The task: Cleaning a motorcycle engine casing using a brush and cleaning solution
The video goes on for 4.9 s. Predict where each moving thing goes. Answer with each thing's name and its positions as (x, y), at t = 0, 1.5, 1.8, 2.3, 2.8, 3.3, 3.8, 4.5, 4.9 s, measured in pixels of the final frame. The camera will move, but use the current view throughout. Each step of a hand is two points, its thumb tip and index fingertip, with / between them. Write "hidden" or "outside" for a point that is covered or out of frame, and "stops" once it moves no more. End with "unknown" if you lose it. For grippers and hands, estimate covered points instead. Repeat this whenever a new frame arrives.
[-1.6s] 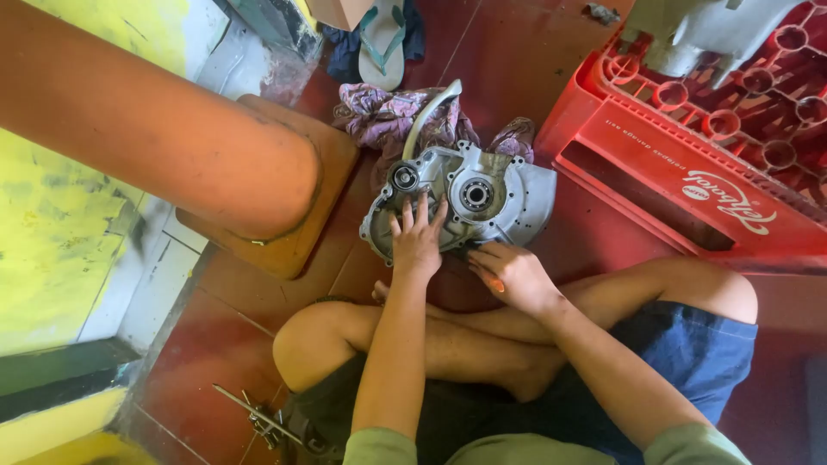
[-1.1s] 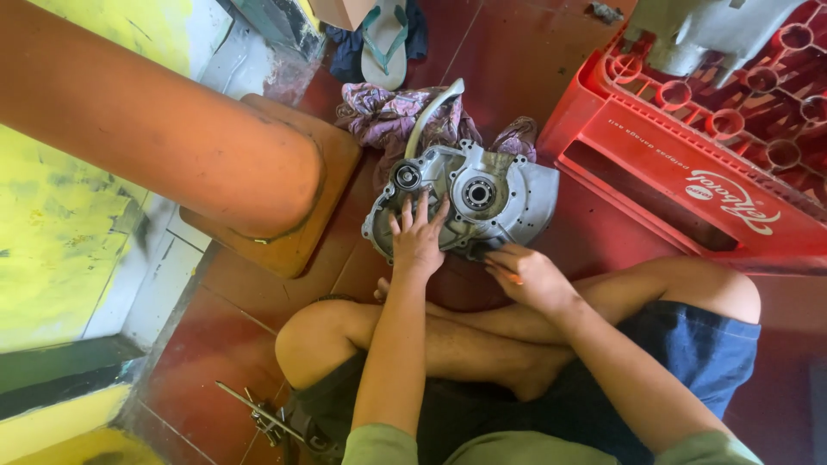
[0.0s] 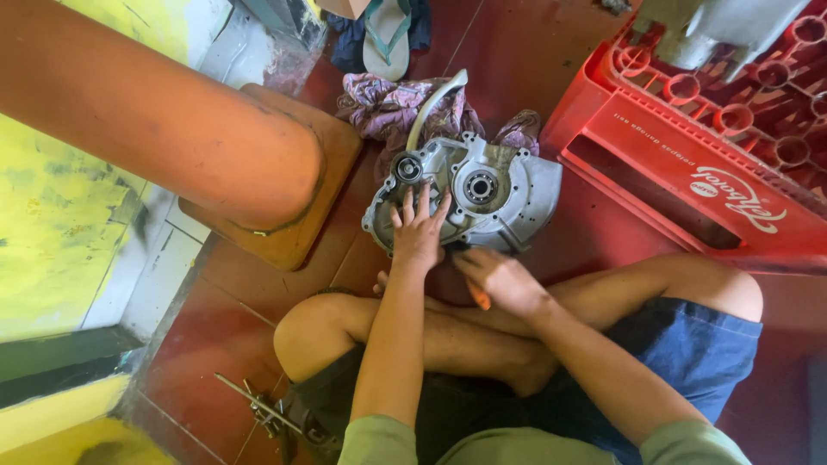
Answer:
orange-handled brush: (470, 278) (530, 232) (518, 232) (540, 207) (515, 233) (534, 215) (528, 229) (531, 225) (541, 214)
left hand: (429, 243)/(445, 192) (457, 246)/(442, 192) (464, 247)/(440, 191) (463, 245)/(440, 191) (465, 245)/(440, 190) (466, 245)/(440, 191) (466, 245)/(440, 192) (465, 245)/(440, 193) (462, 228)/(442, 192)
right hand: (464, 274)/(457, 261) (513, 238)/(518, 233) (503, 239)/(503, 228) (524, 205)/(526, 193) (503, 239)/(499, 226) (526, 220)/(526, 214) (498, 235)/(502, 231) (503, 229)/(509, 225) (527, 214)/(529, 207)

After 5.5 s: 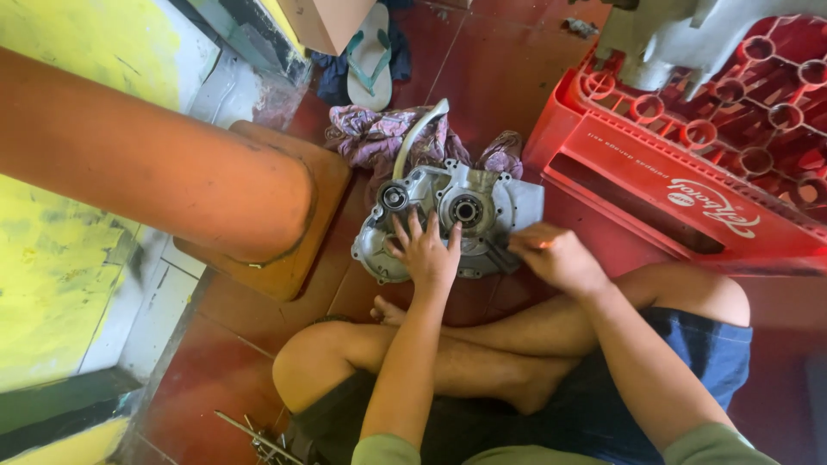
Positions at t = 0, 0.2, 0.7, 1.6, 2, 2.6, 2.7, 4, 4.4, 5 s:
silver engine casing: (447, 220) (446, 220) (429, 221) (430, 220) (432, 221) (428, 219) (430, 220) (430, 230) (431, 231) (427, 226)
orange-handled brush: (525, 244) (537, 221) (498, 273) (539, 226) (538, 228) (502, 249) (529, 207) (465, 239) (454, 248) (463, 204)
left hand: (460, 229)/(435, 214) (450, 232)/(434, 215) (430, 230)/(418, 212) (437, 231)/(417, 211) (407, 220)/(403, 213) (413, 222)/(395, 207) (413, 221)/(386, 205) (400, 224)/(372, 211) (404, 226)/(381, 211) (390, 190)/(365, 178)
right hand: (514, 248)/(512, 246) (530, 225)/(527, 223) (496, 275)/(483, 272) (526, 227)/(527, 222) (522, 228)/(530, 224) (488, 258)/(488, 253) (514, 211)/(518, 208) (459, 241)/(458, 235) (446, 246)/(441, 239) (453, 207)/(455, 204)

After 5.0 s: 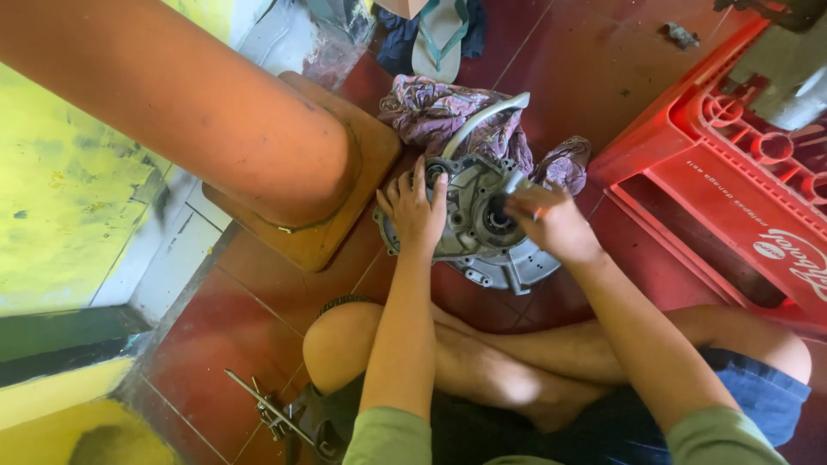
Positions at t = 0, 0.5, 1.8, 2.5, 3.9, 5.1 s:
orange-handled brush: (521, 209) (512, 215) (526, 223) (507, 242) (508, 239) (544, 174)
right hand: (510, 211)/(512, 207) (505, 221)/(500, 219) (519, 238)/(512, 210) (500, 250)/(498, 243) (494, 248)/(487, 238) (531, 188)/(533, 178)

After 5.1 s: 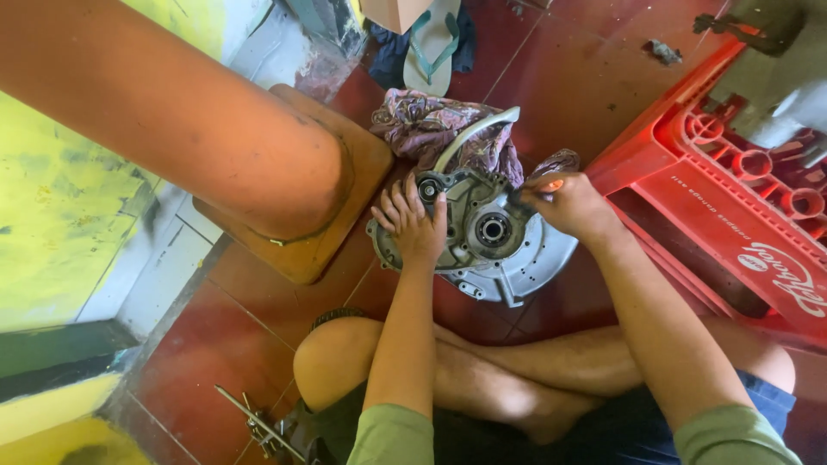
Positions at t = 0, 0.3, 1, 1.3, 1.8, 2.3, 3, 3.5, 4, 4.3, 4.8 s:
orange-handled brush: (538, 190) (495, 243) (497, 256) (495, 256) (519, 224) (515, 271) (534, 297) (578, 252) (529, 303) (572, 274) (545, 302)
left hand: (443, 195)/(410, 177) (443, 195)/(410, 176) (443, 194)/(411, 177) (444, 195)/(412, 176) (445, 196)/(412, 178) (446, 195)/(412, 177) (447, 204)/(401, 186) (480, 226)/(446, 200) (474, 236)/(455, 203) stops
right hand: (524, 204)/(527, 194) (487, 258)/(483, 247) (483, 263)/(478, 253) (487, 263)/(482, 255) (508, 226)/(512, 218) (509, 277)/(503, 270) (520, 298)/(517, 294) (565, 249)/(569, 243) (528, 301)/(514, 301) (559, 271)/(558, 258) (530, 304)/(522, 299)

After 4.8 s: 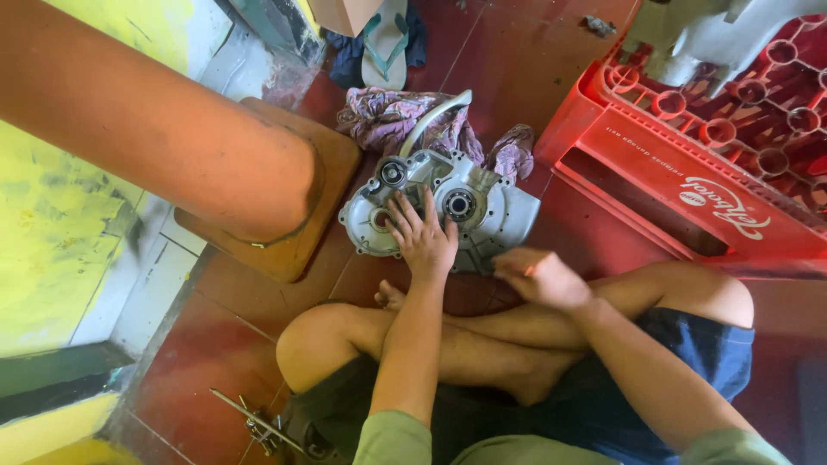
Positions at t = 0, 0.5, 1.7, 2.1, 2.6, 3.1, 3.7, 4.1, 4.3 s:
silver engine casing: (439, 211) (441, 213) (444, 215) (462, 222) (464, 226) (468, 216) stops
orange-handled brush: (516, 269) (549, 221) (514, 256) (540, 233) (537, 245) (557, 229) (468, 250) (445, 179) (455, 178)
left hand: (448, 220)/(424, 188) (463, 232)/(427, 195) (463, 260)/(444, 185) (486, 266)/(468, 191) (428, 210)/(388, 177) (431, 199)/(400, 215) (429, 196)/(405, 210) (418, 189)/(400, 206) (417, 191)/(400, 208)
right hand: (502, 272)/(494, 268) (530, 219)/(533, 209) (500, 267)/(496, 258) (516, 239)/(525, 234) (512, 254)/(519, 248) (534, 233)/(544, 231) (457, 255)/(454, 247) (434, 185)/(439, 179) (441, 190)/(455, 187)

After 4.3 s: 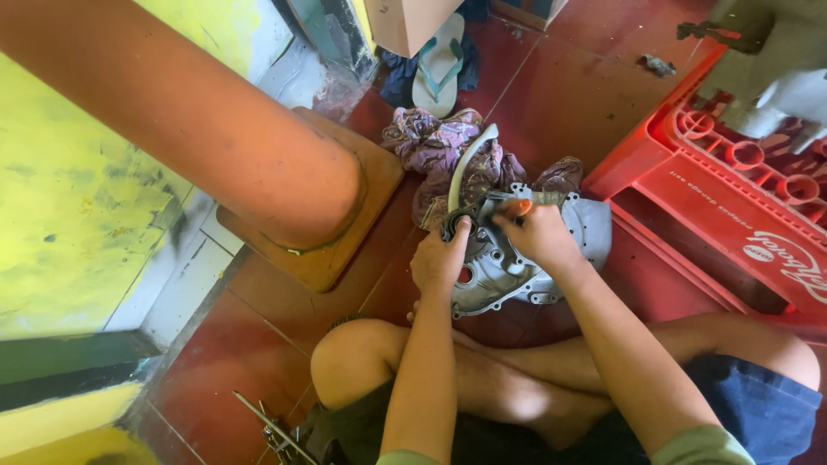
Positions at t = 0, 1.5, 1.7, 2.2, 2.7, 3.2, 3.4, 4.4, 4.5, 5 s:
orange-handled brush: (508, 212) (478, 296) (490, 275) (467, 295) (492, 273) (482, 284) (485, 290) (522, 285) (502, 305) (515, 276)
left hand: (468, 221)/(446, 235) (469, 217)/(461, 214) (467, 220)/(461, 216) (451, 215)/(448, 221) (447, 210)/(444, 220) (466, 226)/(461, 216) (465, 227)/(460, 218) (467, 229)/(461, 219) (480, 237)/(461, 216) (483, 246)/(466, 213)
right hand: (493, 222)/(507, 220) (481, 305)/(468, 295) (490, 282)/(483, 272) (450, 304)/(454, 300) (472, 263)/(474, 273) (471, 294)/(477, 295) (479, 292)/(476, 284) (510, 281)/(506, 271) (492, 307)/(485, 298) (505, 276)/(501, 264)

